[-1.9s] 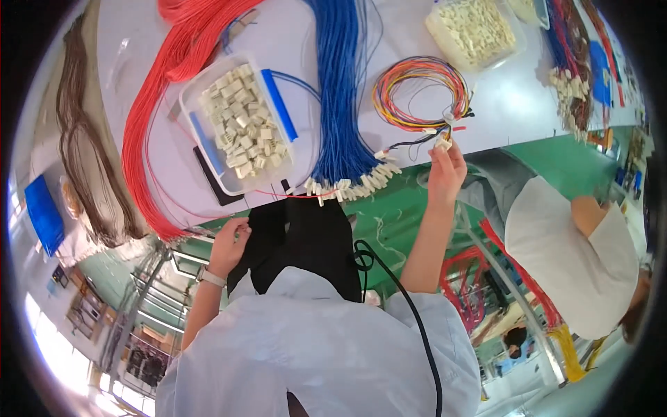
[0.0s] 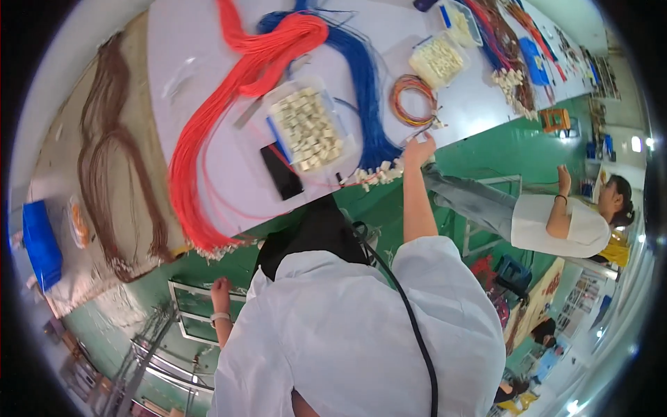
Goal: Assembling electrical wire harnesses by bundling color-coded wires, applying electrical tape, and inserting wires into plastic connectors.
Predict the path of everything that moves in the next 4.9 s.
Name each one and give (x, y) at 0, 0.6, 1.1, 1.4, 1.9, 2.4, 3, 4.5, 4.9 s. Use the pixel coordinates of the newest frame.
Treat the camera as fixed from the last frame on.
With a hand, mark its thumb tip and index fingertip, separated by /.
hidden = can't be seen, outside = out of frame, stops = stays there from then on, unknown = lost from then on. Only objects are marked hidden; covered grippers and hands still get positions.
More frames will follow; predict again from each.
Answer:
coiled multicolored wire harness: (414, 102) (413, 92) (403, 92) (398, 85) (436, 125) (442, 127) (444, 140) hidden hidden
left hand: (229, 280)/(230, 279) (396, 126)/(395, 109) (372, 95)/(375, 92) (366, 88)/(374, 87) (381, 94)/(386, 104) (391, 94)/(397, 110) (390, 106)/(400, 117) outside outside
right hand: (413, 136)/(424, 131) (407, 111)/(417, 104) (377, 108)/(394, 93) (389, 102)/(396, 86) (403, 98)/(403, 111) (413, 104)/(412, 116) (415, 113)/(413, 126) (183, 384)/(179, 386) outside

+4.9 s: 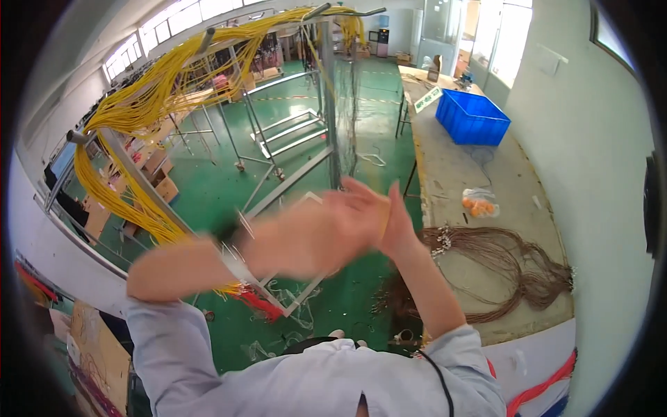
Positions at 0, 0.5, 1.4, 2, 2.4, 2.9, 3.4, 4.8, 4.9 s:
single yellow wire: (384, 214) (304, 270) (242, 342) (278, 302) (277, 334) (281, 326) (310, 342) (361, 392) (366, 389)
single gray wire: hidden hidden hidden hidden hidden hidden (380, 290) (367, 371) (364, 381)
left hand: (366, 242)/(373, 226) (272, 269)/(286, 262) (311, 311)/(301, 295) (199, 275)/(194, 284) (239, 323)/(238, 322) (340, 347)/(341, 345) (292, 393)/(294, 380) (357, 401)/(352, 402) (366, 393)/(360, 397)
right hand: (383, 182)/(343, 185) (313, 298)/(312, 294) (315, 243)/(306, 241) (395, 320)/(398, 326) (362, 310)/(367, 313) (306, 314)/(307, 322) (355, 328)/(357, 337) (347, 407)/(343, 406) (344, 408)/(342, 408)

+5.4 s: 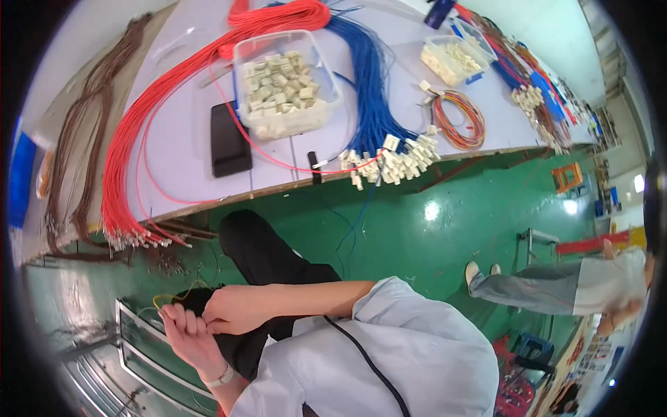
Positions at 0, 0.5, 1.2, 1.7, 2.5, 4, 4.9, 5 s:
single yellow wire: (172, 296) (174, 253) (113, 148) (98, 95) hidden hidden hidden hidden
single gray wire: (141, 315) (140, 297) hidden hidden hidden hidden hidden hidden
left hand: (161, 310)/(175, 320) (182, 307)/(182, 298) unknown
right hand: (212, 326)/(209, 318) (158, 300)/(168, 319) unknown

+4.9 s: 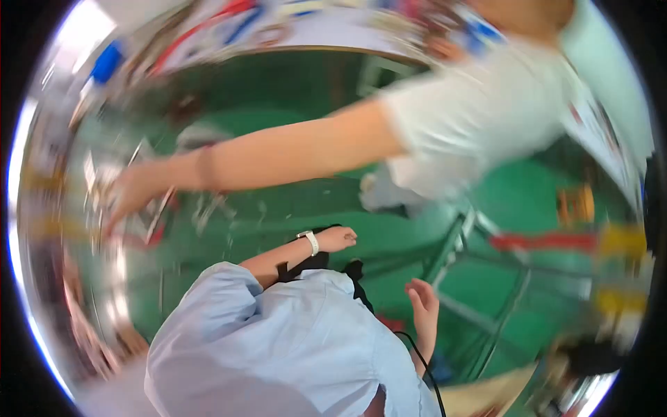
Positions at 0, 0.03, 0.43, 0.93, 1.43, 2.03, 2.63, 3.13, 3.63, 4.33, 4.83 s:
wheeled metal tube rack: hidden hidden (120, 318) (120, 318) (120, 318) (84, 294) (68, 271) (67, 269) (79, 259) stops
black electrical tape roll: hidden hidden hidden hidden hidden hidden hidden (101, 356) (101, 356) (102, 357) (82, 330)
black electrical tape roll: hidden hidden hidden hidden hidden hidden hidden (102, 356) (102, 356) (102, 357) (83, 331)
left hand: (348, 243)/(348, 238) (331, 235)/(330, 230) (219, 302)/(219, 302) (184, 296)/(186, 296) (176, 324)/(180, 326) (127, 343)/(128, 342) (87, 334)/(84, 339) (91, 335)/(85, 327) (102, 349)/(103, 348) (105, 355)/(104, 357) (86, 333)/(86, 331)
right hand: (406, 287)/(408, 277) (399, 283)/(400, 272) (238, 276)/(229, 265) (138, 261)/(136, 260) (92, 335)/(80, 323) (75, 305)/(75, 302) (69, 282)/(70, 278) (83, 287)/(85, 281) (105, 303)/(107, 300) (105, 317)/(106, 316) (85, 331)/(86, 325)

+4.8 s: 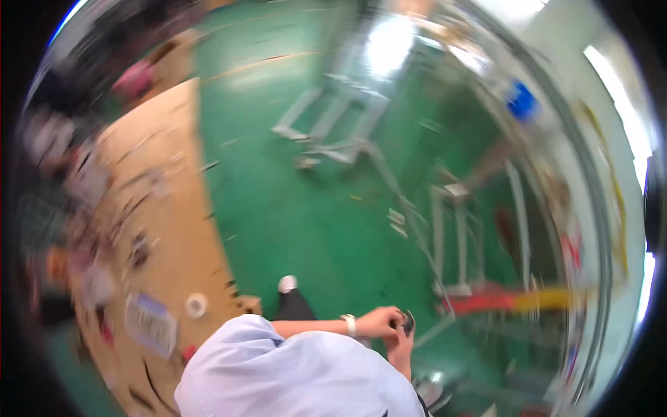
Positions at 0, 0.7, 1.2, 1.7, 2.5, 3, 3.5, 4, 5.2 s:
black electrical tape roll: (406, 321) (466, 412) outside outside (562, 345) (574, 326) (580, 313) stops
black electrical tape roll: (409, 326) (461, 414) outside outside (545, 373) (572, 333) (569, 326) stops
left hand: (398, 331)/(398, 325) (451, 407)/(451, 407) outside outside (562, 339)/(558, 345) (573, 323)/(570, 324) (580, 310)/(576, 310) (584, 312)/(581, 310) (583, 314)/(584, 313)
right hand: (399, 325)/(407, 312) (459, 409)/(461, 408) outside outside (546, 375)/(544, 373) (571, 331)/(572, 331) (567, 325)/(570, 326) (581, 316)/(582, 313) (580, 317)/(576, 316)

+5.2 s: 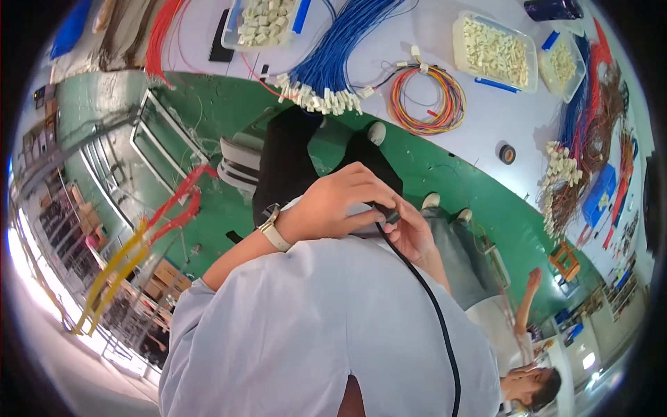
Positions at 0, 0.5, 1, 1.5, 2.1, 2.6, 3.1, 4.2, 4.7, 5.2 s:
black electrical tape roll: (386, 213) (225, 168) (221, 200) (232, 239) (222, 285) (223, 281) (229, 279) (252, 260) (243, 255) (165, 144)
left hand: (378, 213)/(389, 203) (215, 170)/(222, 155) (209, 201)/(219, 193) (226, 236)/(230, 232) (209, 283)/(207, 284) (208, 283)/(207, 281) (210, 273)/(203, 269) (229, 237)/(227, 233) (233, 246)/(223, 229) (156, 150)/(158, 141)
right hand: (407, 203)/(379, 190) (257, 168)/(241, 173) (251, 200)/(232, 202) (250, 232)/(238, 236) (225, 290)/(221, 284) (225, 286)/(222, 283) (225, 284)/(222, 279) (235, 270)/(253, 266) (227, 256)/(251, 229) (147, 170)/(173, 117)

